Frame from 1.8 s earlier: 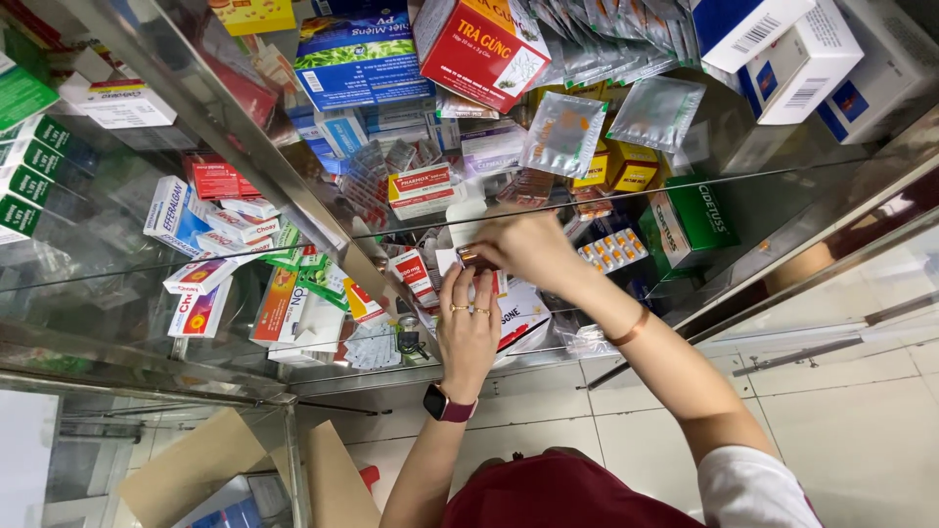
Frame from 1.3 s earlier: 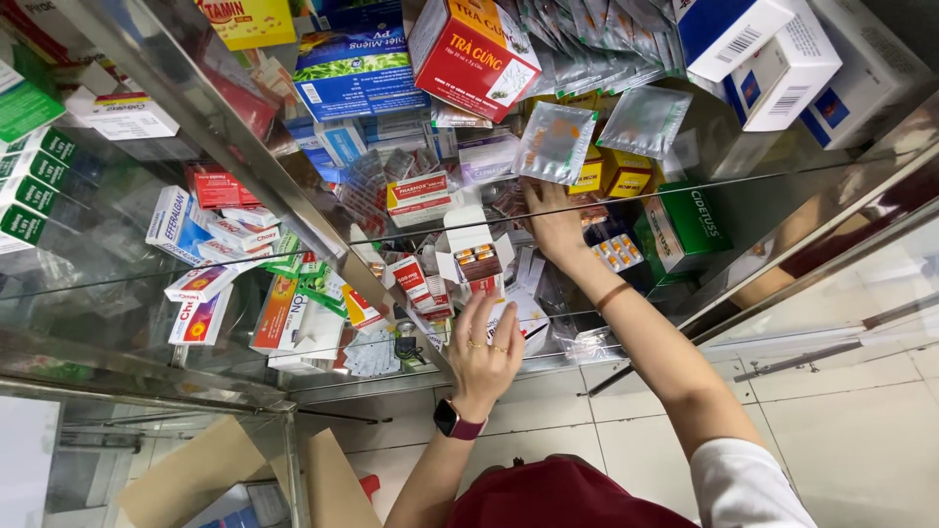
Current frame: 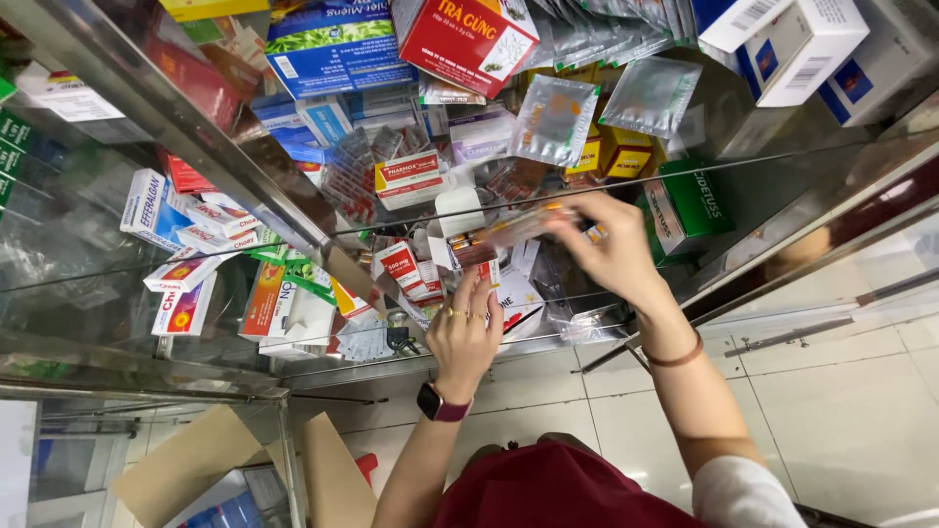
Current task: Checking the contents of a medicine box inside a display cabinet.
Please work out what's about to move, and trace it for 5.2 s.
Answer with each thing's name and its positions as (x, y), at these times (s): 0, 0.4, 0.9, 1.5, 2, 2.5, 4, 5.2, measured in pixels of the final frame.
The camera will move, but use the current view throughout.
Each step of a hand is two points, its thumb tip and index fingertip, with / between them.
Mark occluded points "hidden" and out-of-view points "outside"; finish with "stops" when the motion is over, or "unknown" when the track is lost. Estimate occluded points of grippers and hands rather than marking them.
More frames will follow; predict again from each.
capsule blister packs: (514, 229) (481, 234) (458, 241) (470, 243) hidden hidden hidden hidden
capsule blister packs: (614, 237) (614, 237) (614, 237) (614, 237) (614, 237) (614, 237) (543, 300) (543, 292)
left hand: (489, 296)/(484, 281) (486, 289)/(480, 273) (483, 285)/(477, 274) (490, 289)/(483, 281) (522, 323)/(522, 316) (528, 325)/(528, 317) (511, 331)/(523, 305) (516, 310)/(512, 291)
right hand: (553, 219)/(561, 202) (484, 224)/(469, 203) (468, 242)/(455, 225) (494, 232)/(494, 224) (509, 209)/(518, 168) (534, 210)/(538, 200) (578, 317)/(580, 306) (562, 296)/(562, 281)

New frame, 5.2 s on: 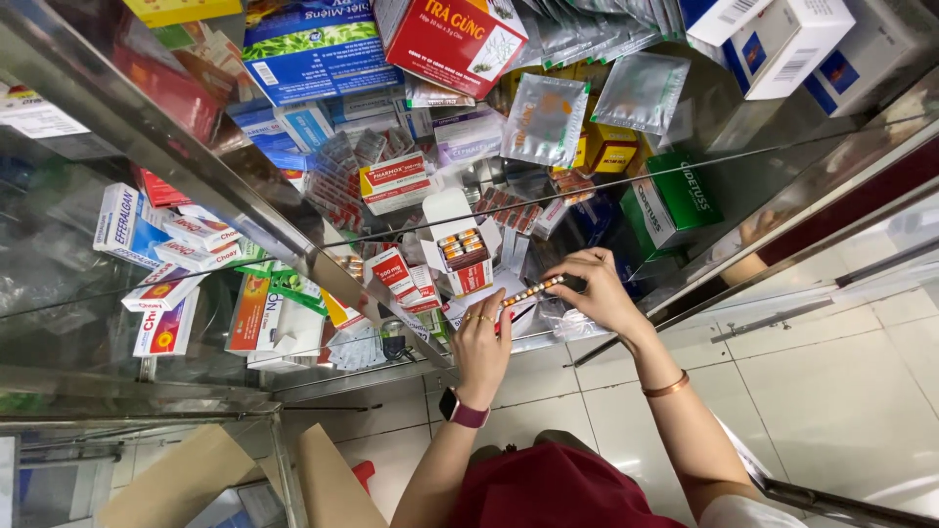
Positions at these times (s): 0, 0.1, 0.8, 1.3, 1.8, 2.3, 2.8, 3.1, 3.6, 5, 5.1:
red and white Pharmox medicine box: (465, 258) (465, 258) (459, 260) (457, 259) (455, 258) (458, 254) (458, 254) (458, 254) (458, 254) (509, 260) (508, 259)
capsule blister packs: (531, 290) (526, 285) (444, 244) (445, 250) (447, 248) (453, 244) hidden hidden hidden hidden hidden
capsule blister packs: (509, 210) (509, 210) (509, 210) (509, 210) (509, 210) (502, 211) (520, 231) (517, 251) (514, 253) (567, 243) (566, 242)
left hand: (505, 309)/(501, 291) (504, 311)/(494, 289) (474, 292)/(462, 263) (470, 289)/(457, 266) (470, 291)/(457, 268) (476, 295)/(454, 266) (521, 329)/(517, 318) (521, 329)/(516, 318) (512, 321)/(507, 310) (525, 282)/(526, 223) (526, 283)/(526, 223)
right hand: (550, 293)/(550, 278) (556, 286)/(557, 271) (453, 234)/(428, 218) (453, 242)/(445, 228) (473, 256)/(474, 250) (504, 234)/(513, 195) (515, 250)/(535, 217) (517, 266)/(530, 230) (526, 263)/(527, 240) (572, 237)/(594, 208) (567, 237)/(590, 208)

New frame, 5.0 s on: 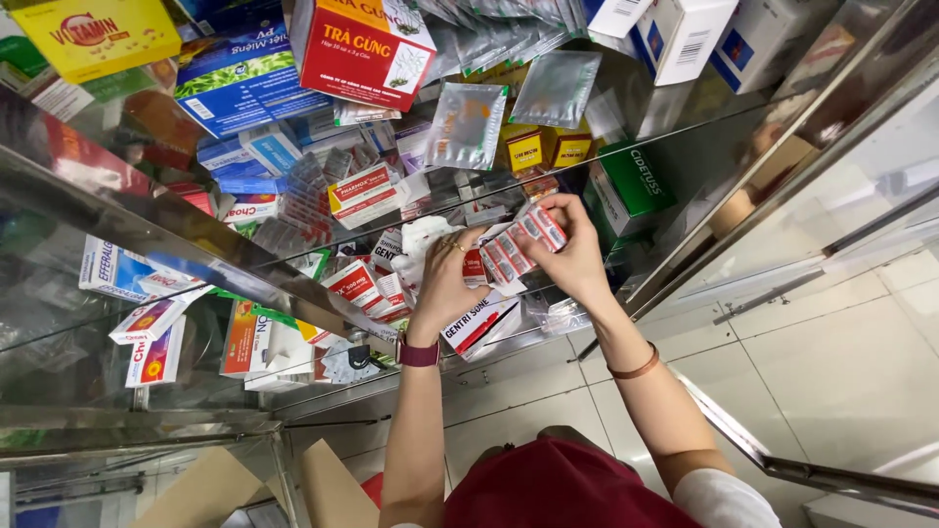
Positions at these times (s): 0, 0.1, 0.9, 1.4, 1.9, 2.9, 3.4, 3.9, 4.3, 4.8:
red and white Pharmox medicine box: (474, 265) (473, 265) (477, 261) (458, 269) (465, 270) (454, 270) (454, 270) (452, 268) (448, 267) (406, 219)
capsule blister packs: (521, 243) (520, 243) (507, 235) (485, 247) (467, 257) hidden hidden hidden hidden hidden
left hand: (489, 285)/(482, 228) (489, 286)/(482, 228) (493, 283)/(482, 230) (461, 263)/(441, 243) (481, 276)/(434, 254) (492, 275)/(436, 262) (489, 275)/(439, 263) (488, 275)/(435, 263) (468, 281)/(444, 263) (481, 332)/(455, 320)
right hand: (523, 237)/(542, 208) (519, 238)/(538, 208) (503, 232)/(520, 196) (448, 278)/(442, 242) (473, 291)/(462, 261) (466, 281)/(461, 260) (466, 273)/(464, 255) (464, 284)/(459, 267) (454, 287)/(461, 263) (440, 215)/(438, 179)

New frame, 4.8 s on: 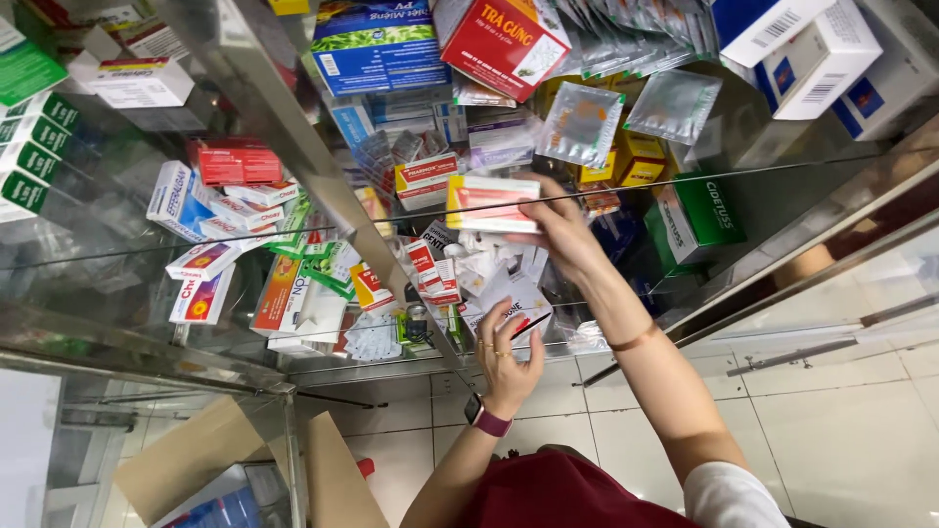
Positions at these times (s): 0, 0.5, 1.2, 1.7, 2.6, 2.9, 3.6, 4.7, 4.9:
red and white Pharmox medicine box: (493, 205) (433, 222) (427, 250) (409, 232) (401, 216) stops
red and white Pharmox medicine box: (427, 180) (427, 180) (427, 180) (427, 180) (434, 179) (505, 153) (583, 258) (549, 268) (534, 262)
left hand: (535, 331)/(514, 314) (332, 328)/(338, 292) (403, 319)/(370, 261) (388, 296)/(366, 267) (338, 354)/(316, 345) (355, 377)/(347, 373) (562, 280)/(554, 250) (560, 287)/(521, 244) (551, 282)/(500, 239)
right hand: (521, 209)/(523, 174) (462, 209)/(457, 205) (476, 270)/(471, 225) (426, 289)/(426, 233) (467, 189)/(480, 185) (531, 158)/(534, 137) (602, 269)/(573, 237) (591, 261)/(585, 200) (582, 171)/(587, 164)

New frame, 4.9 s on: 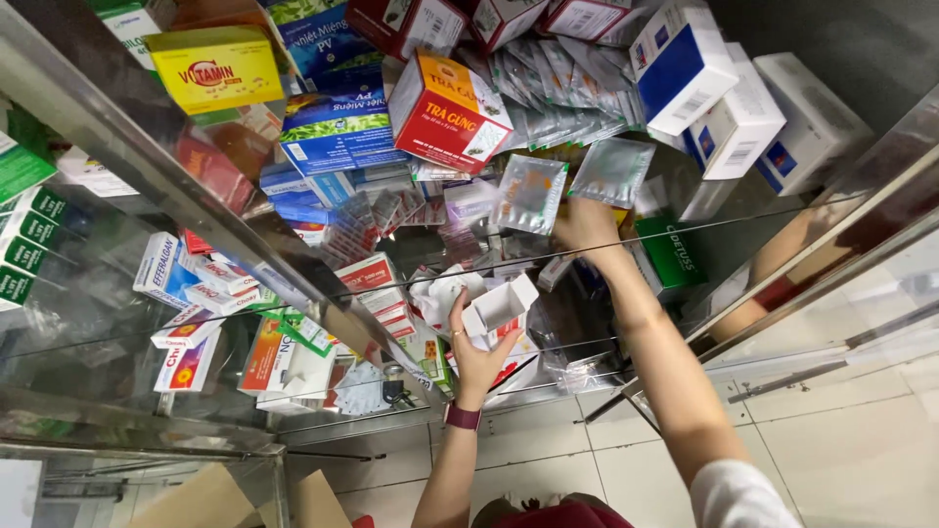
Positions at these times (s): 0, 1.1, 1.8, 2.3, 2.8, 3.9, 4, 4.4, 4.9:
red and white Pharmox medicine box: (497, 314) (495, 312) (476, 316) (488, 319) (485, 319) (485, 320) (486, 320) (485, 320) (481, 328)
capsule blister packs: hidden hidden (540, 287) (540, 299) (538, 286) (568, 290) (563, 291) (554, 296) (504, 298)
left hand: (519, 329)/(467, 291) (513, 329)/(475, 290) (494, 334)/(453, 301) (504, 338)/(468, 299) stops
right hand: (545, 221)/(551, 213) (502, 186)/(505, 160) (549, 301)/(566, 278) (535, 308)/(525, 265) (526, 282)/(523, 243) (564, 300)/(580, 271) (566, 308)/(576, 277) (557, 296)/(564, 283) (524, 297)/(529, 267)

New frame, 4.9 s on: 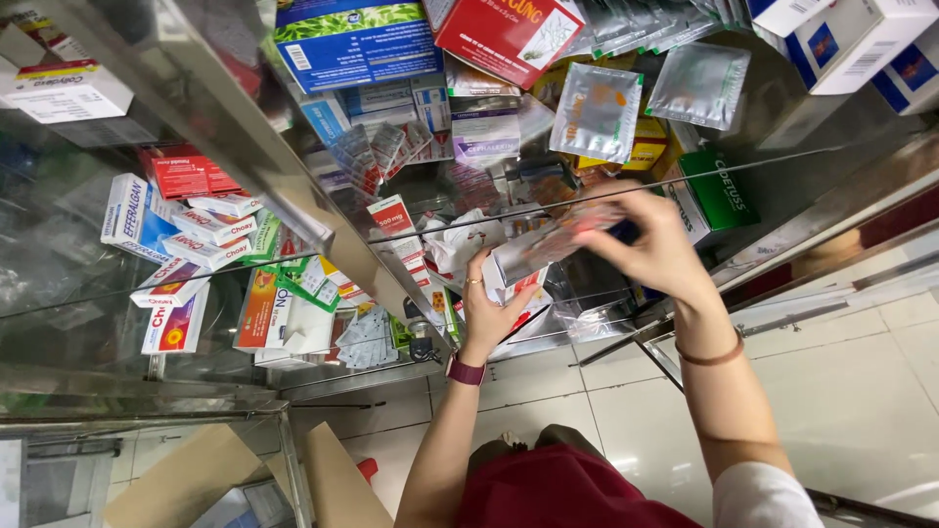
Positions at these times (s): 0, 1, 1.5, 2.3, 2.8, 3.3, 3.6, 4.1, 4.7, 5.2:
red and white Pharmox medicine box: (514, 273) (515, 272) (512, 274) (520, 265) (496, 258) (496, 257) (498, 255) (498, 256) (498, 257) (500, 271)
capsule blister packs: (555, 239) (520, 254) (512, 260) (518, 259) (495, 252) (495, 251) (497, 249) (497, 250) (495, 251) hidden
capsule blister packs: hidden hidden hidden hidden (546, 228) (548, 228) (546, 227) (551, 235) (542, 220) (516, 242)
left hand: (535, 286)/(493, 246) (536, 286)/(493, 244) (537, 285)/(494, 244) (537, 285)/(495, 243) (518, 271)/(466, 241) (518, 272)/(466, 241) (521, 273)/(469, 241) (522, 274)/(471, 242) (521, 275)/(471, 243) (524, 283)/(477, 245)
right hand: (579, 237)/(585, 202) (517, 254)/(513, 235) (516, 255)/(515, 238) (569, 223)/(586, 202) (558, 220)/(584, 168) (558, 212)/(573, 167) (543, 252)/(549, 211) (546, 257)/(555, 232) (548, 231)/(556, 218) (527, 246)/(521, 210)

